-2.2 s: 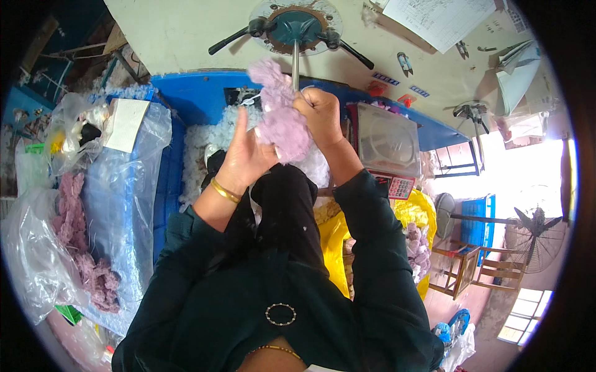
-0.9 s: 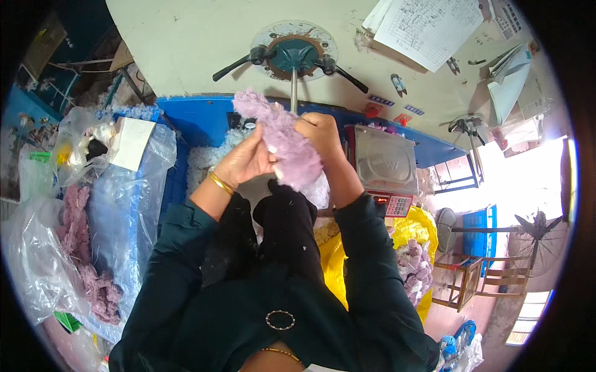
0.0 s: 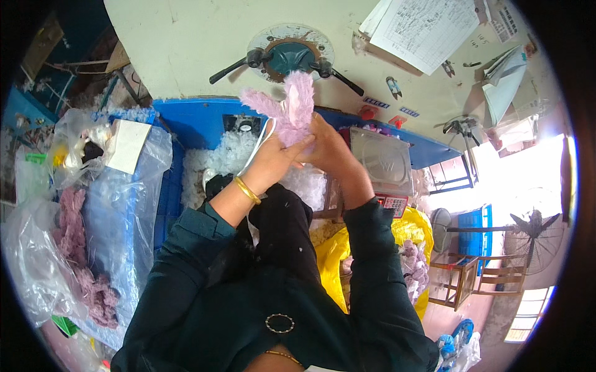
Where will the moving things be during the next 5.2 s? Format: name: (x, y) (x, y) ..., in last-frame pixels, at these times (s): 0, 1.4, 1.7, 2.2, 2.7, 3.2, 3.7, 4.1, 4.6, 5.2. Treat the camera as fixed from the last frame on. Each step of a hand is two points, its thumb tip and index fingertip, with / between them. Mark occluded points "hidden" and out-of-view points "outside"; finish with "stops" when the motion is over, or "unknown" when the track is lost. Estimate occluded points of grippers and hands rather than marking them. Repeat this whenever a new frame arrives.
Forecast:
purple plush bunny: (292, 121) (370, 161) (308, 158) (295, 105) (307, 121) hidden hidden hidden hidden hidden
purple plush bunny: (90, 284) (90, 284) (90, 284) (90, 284) (90, 284) (90, 284) (92, 245) (198, 191) (275, 187) (287, 194)
left hand: (308, 141)/(305, 129) (231, 198)/(236, 199) (259, 216)/(260, 210) (295, 132)/(287, 116) (299, 163)/(289, 145) (112, 276)/(97, 290) (97, 258)/(93, 259) (184, 206)/(174, 188) (268, 192)/(270, 182) (284, 181)/(281, 167)
right hand: (292, 156)/(293, 119) (398, 155)/(402, 161) (310, 183)/(311, 171) (285, 107)/(295, 92) (290, 125)/(310, 99) (323, 184)/(326, 163) (360, 205)/(358, 195) (246, 191)/(234, 180) (282, 201)/(277, 174) (294, 185)/(291, 172)

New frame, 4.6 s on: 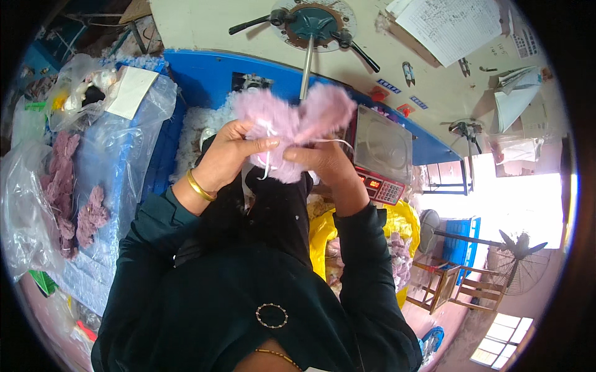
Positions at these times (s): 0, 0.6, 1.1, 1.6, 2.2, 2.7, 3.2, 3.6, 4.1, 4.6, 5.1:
purple plush bunny: (284, 130) (294, 144) (296, 79) (299, 93) (310, 76) (290, 108) (282, 121) (295, 78) (294, 78) (295, 74) (292, 87)
left hand: (272, 142)/(276, 132) (290, 136)/(288, 122) (294, 69)/(296, 79) (283, 92)/(287, 92) (303, 114)/(287, 90) (274, 96)/(282, 93) (278, 87)/(301, 97) (301, 112)/(289, 98) (288, 71)/(297, 75) (300, 76)/(296, 80) (295, 111)/(299, 103)
right hand: (287, 150)/(285, 125) (299, 142)/(298, 128) (299, 77)/(314, 69) (305, 72)/(318, 65) (317, 44)/(318, 47) (309, 113)/(299, 113) (285, 137)/(297, 133) (300, 65)/(309, 68) (299, 50)/(306, 58) (301, 52)/(307, 60) (308, 89)/(318, 106)

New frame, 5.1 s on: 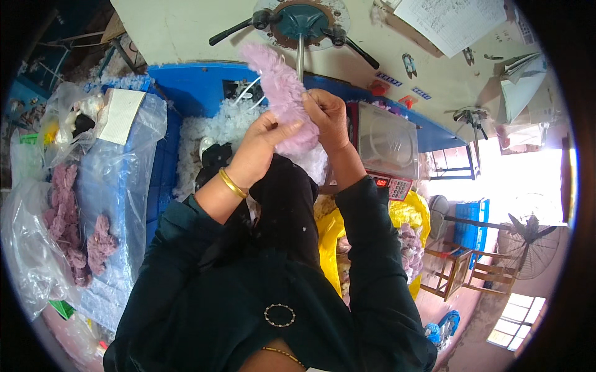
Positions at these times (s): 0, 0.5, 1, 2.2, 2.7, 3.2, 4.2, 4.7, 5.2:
purple plush bunny: (284, 102) (287, 86) (281, 96) (301, 100) (293, 85) (287, 80) (385, 144) (362, 133) (307, 71)
left hand: (291, 124)/(295, 114) (293, 127)/(297, 106) (284, 125)/(288, 107) (311, 109)/(304, 100) (297, 105)/(287, 92) (296, 88)/(287, 80) (254, 165)/(263, 168) (275, 189)/(278, 181) (302, 114)/(299, 104)
right hand: (302, 98)/(315, 114) (307, 100)/(314, 113) (303, 99)/(311, 113) (321, 68)/(303, 77) (300, 75)/(307, 80) (302, 47)/(305, 64) (398, 138)/(412, 140) (357, 130)/(366, 132) (296, 76)/(312, 57)

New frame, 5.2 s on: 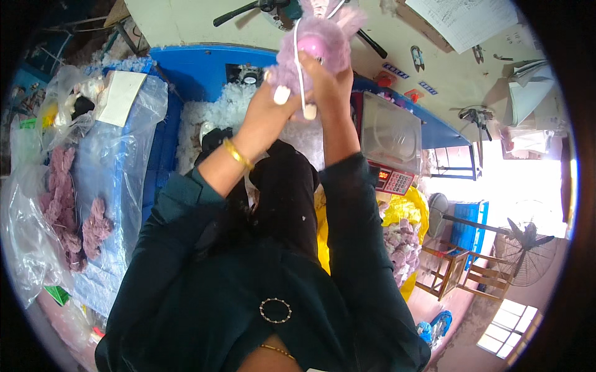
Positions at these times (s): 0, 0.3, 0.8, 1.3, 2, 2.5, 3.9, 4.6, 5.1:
purple plush bunny: (312, 54) (308, 74) (342, 106) hidden hidden hidden hidden hidden hidden
purple plush bunny: (96, 227) (96, 227) (96, 227) (107, 183) (276, 157) (285, 83) (304, 77) (272, 118) (295, 59)
left hand: (306, 97)/(303, 87) (303, 119)/(302, 111) (247, 163)/(235, 138) (113, 192)/(109, 194) (268, 158)/(266, 145) (284, 83)/(289, 74) (295, 108)/(280, 88) (277, 102)/(292, 107) (306, 100)/(292, 92)
right hand: (300, 58)/(318, 40) (302, 72)/(318, 45) (335, 106)/(341, 85) (367, 177)/(366, 166) (285, 174)/(282, 135) (298, 102)/(311, 83) (308, 38)/(318, 41) (270, 152)/(286, 144) (294, 39)/(307, 40)

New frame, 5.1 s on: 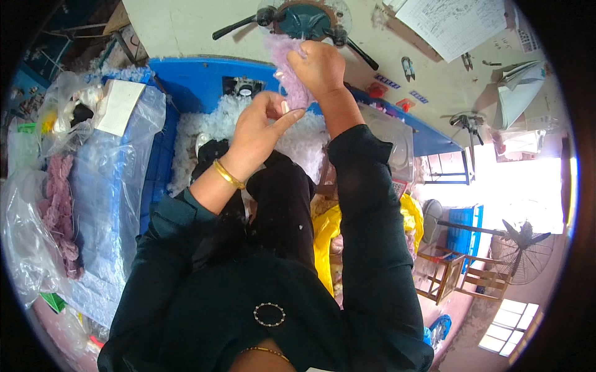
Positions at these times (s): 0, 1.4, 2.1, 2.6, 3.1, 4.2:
purple plush bunny: (291, 74) (280, 102) (294, 75) (286, 77) (305, 102) (289, 92)
left hand: (301, 114)/(288, 107) (279, 102)/(288, 97) (297, 109)/(299, 91) (286, 113)/(288, 92) (298, 80)/(310, 88) (297, 112)/(288, 89)
right hand: (289, 54)/(302, 55) (290, 77)/(301, 84) (300, 76)/(311, 83) (290, 75)/(302, 86) (312, 87)/(314, 92) (282, 129)/(301, 85)

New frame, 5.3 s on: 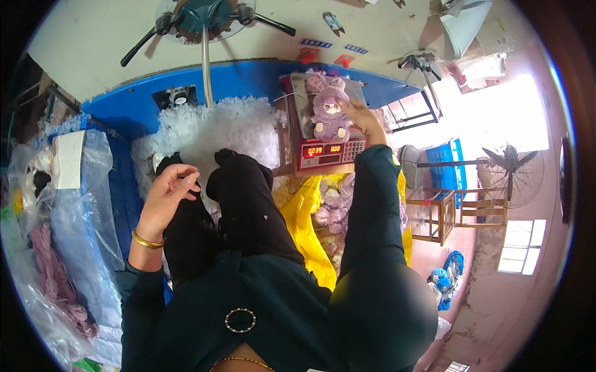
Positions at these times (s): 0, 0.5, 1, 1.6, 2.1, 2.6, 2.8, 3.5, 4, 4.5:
purple plush bunny: (43, 246) (43, 246) (43, 246) (48, 247) (45, 243) (155, 182) (188, 172) (216, 154) (217, 141) (213, 80)
left hand: (190, 175)/(194, 169) (165, 186)/(170, 184) (84, 232)/(75, 234) (64, 253)/(56, 254) (57, 251)/(53, 250) (157, 185)/(156, 163) (195, 195)/(198, 159) (206, 178)/(207, 160) (213, 150)/(206, 127) (198, 83)/(203, 82)
right hand: (339, 103)/(347, 102) (328, 97)/(341, 98) (317, 169)/(316, 155) (358, 190)/(360, 185) (277, 149)/(272, 140) (172, 184)/(155, 169) (204, 190)/(181, 162) (216, 183)/(208, 155) (231, 148)/(226, 128) (210, 81)/(221, 55)

